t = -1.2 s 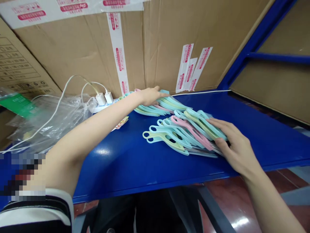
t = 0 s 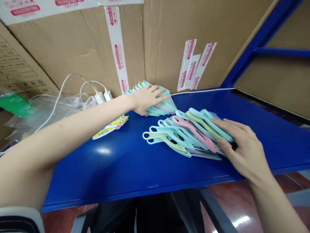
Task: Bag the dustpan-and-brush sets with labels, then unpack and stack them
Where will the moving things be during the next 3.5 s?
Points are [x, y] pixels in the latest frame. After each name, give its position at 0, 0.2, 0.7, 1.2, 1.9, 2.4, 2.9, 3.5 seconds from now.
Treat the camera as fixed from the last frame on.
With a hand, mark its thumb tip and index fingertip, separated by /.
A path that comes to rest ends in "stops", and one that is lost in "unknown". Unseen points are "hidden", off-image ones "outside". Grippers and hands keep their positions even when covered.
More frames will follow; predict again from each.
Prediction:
pile of pastel plastic brushes: [189, 133] [190, 133] [190, 133] [190, 132] [190, 134] [192, 134] [202, 135] [202, 134]
left hand: [145, 115]/[167, 97] [144, 116]/[166, 104] [147, 114]/[171, 103] [149, 114]/[172, 101] [151, 109]/[166, 97] [156, 144]/[161, 132] [166, 140]/[173, 129] [161, 122]/[167, 111]
right hand: [215, 135]/[206, 120] [210, 137]/[205, 119] [213, 136]/[207, 119] [213, 137]/[208, 119] [216, 135]/[211, 119] [221, 132]/[209, 121] [235, 130]/[219, 122] [241, 127]/[221, 123]

